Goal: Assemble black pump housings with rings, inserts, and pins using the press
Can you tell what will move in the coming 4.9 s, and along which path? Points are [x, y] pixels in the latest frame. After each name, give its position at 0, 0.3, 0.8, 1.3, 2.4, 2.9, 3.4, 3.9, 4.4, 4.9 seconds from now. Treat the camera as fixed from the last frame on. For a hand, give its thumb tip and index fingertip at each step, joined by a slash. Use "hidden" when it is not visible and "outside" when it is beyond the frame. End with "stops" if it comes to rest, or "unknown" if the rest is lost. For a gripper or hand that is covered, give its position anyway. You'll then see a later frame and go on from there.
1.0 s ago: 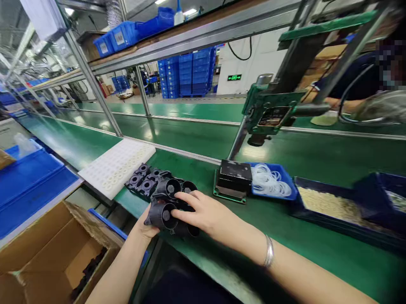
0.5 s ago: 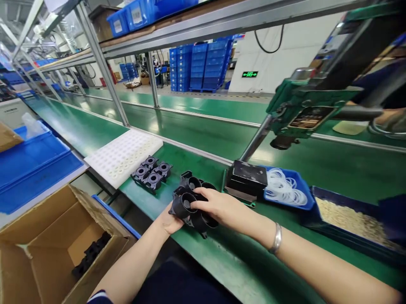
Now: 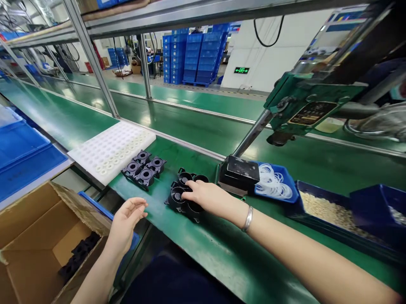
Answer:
bunch of four black pump housings: [187, 195] [188, 192] [208, 203] [202, 205] [184, 198] [170, 189] [178, 196] [174, 191] [178, 189] [174, 185]
left hand: [145, 205]/[144, 202] [153, 200]/[152, 194] [188, 213]/[215, 199] [185, 218]/[212, 206] [184, 207]/[194, 195] [170, 195]/[174, 183] [171, 194]/[178, 182] [167, 187]/[175, 173] [172, 188]/[177, 174] [176, 194]/[180, 171]
right hand: [193, 198]/[182, 199] [197, 194]/[187, 191] [208, 204]/[208, 200] [200, 205]/[201, 206] unknown

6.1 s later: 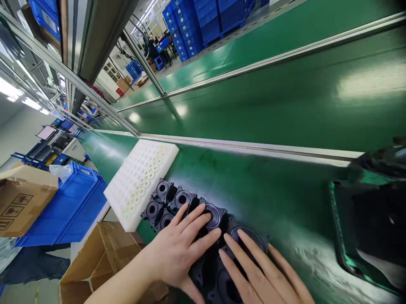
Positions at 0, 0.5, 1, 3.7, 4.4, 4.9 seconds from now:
bunch of four black pump housings: [219, 249] [219, 240] [222, 259] [208, 252] stops
pair of black pump housings: hidden hidden hidden outside [150, 296] outside
left hand: outside/[220, 230] [210, 297]/[219, 232] outside/[212, 232] [152, 302]/[151, 291] outside/[147, 297] outside/[97, 294]

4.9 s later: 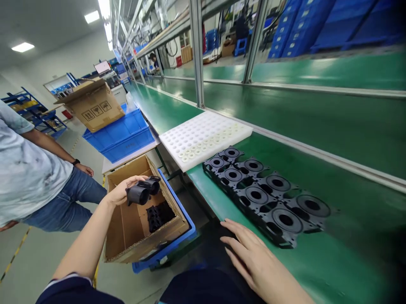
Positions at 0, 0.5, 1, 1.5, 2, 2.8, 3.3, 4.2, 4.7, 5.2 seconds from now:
pair of black pump housings: [143, 190] [298, 252] [392, 303] outside [349, 261] [326, 238] [320, 231] [341, 257] stops
bunch of white sealing rings: hidden hidden hidden hidden hidden hidden hidden hidden outside [238, 174]
left hand: [146, 191]/[149, 184] [344, 295]/[335, 262] [345, 298]/[358, 280] [375, 300]/outside [363, 264]/outside [288, 243]/[347, 210] [291, 230]/[350, 209] [349, 270]/outside outside [243, 169]/[247, 170]
right hand: [230, 248]/[222, 240] outside outside outside outside [316, 261]/[369, 230] [344, 269]/[399, 229] unknown

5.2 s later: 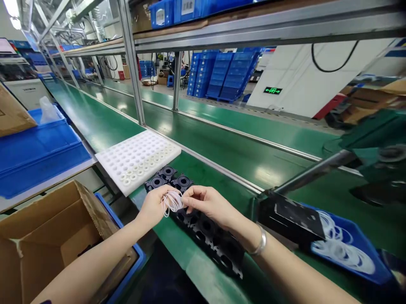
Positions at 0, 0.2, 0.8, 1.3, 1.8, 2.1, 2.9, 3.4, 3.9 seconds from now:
bunch of white sealing rings: [172, 202] [161, 200] [151, 191] [159, 195] [162, 196] [162, 191] [164, 195] [162, 195] [173, 203]
white sealing ring: hidden [174, 195] [168, 174] stops
white sealing ring: hidden hidden hidden hidden hidden hidden [170, 193] [181, 182] [181, 181]
left hand: [176, 196]/[179, 196] [162, 194]/[168, 189] [157, 176]/[164, 175] [164, 181]/[170, 175] [166, 184]/[171, 176] [165, 179]/[171, 174] [169, 186]/[179, 176] [168, 182]/[175, 177] [180, 189]/[185, 182]
right hand: [181, 199]/[183, 202] [175, 190]/[178, 194] [172, 168]/[175, 172] [174, 170]/[165, 168] [177, 173]/[180, 176] [177, 171]/[172, 172] [175, 181]/[181, 185] [186, 173]/[190, 177] [187, 174]/[189, 176]

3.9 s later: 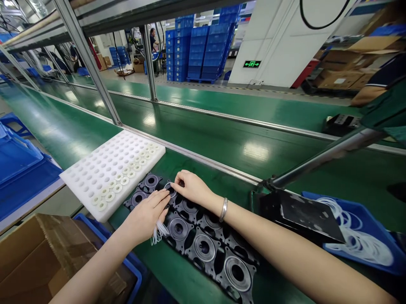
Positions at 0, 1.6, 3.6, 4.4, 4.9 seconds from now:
bunch of white sealing rings: [159, 231] [172, 245] [181, 266] [199, 242] [194, 239]
white sealing ring: hidden [185, 220] [190, 219] [191, 199] [191, 199]
white sealing ring: hidden hidden hidden [204, 231] [212, 217]
left hand: [166, 209]/[171, 198] [174, 230]/[188, 211] [190, 253]/[189, 247] [204, 219]/[210, 213] [195, 224]/[210, 214]
right hand: [173, 184]/[176, 186] [188, 216]/[195, 221] [198, 232]/[190, 232] [212, 248]/[214, 247] [223, 211]/[229, 221]

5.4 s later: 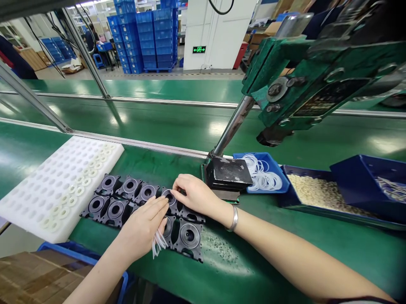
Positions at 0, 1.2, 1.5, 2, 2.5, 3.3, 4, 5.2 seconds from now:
bunch of white sealing rings: [159, 241] [167, 233] [161, 241] [181, 251] [184, 251] [124, 263] [54, 271] [72, 255]
white sealing ring: hidden [170, 221] [190, 205] [196, 202] [197, 202] [175, 220] hidden hidden
white sealing ring: hidden hidden hidden hidden hidden [129, 246] [88, 226] [96, 214]
left hand: [165, 218]/[172, 206] [171, 217]/[177, 204] [165, 223]/[175, 206] [190, 228]/[196, 212] [193, 229]/[199, 212] [129, 243]/[137, 235] [57, 246]/[69, 230] [72, 247]/[80, 244]
right hand: [173, 191]/[175, 193] [170, 227]/[180, 228] [192, 197]/[201, 207] [197, 194]/[197, 195] [210, 209]/[213, 212] [119, 250]/[137, 247] [85, 215]/[99, 217] [94, 205]/[98, 207]

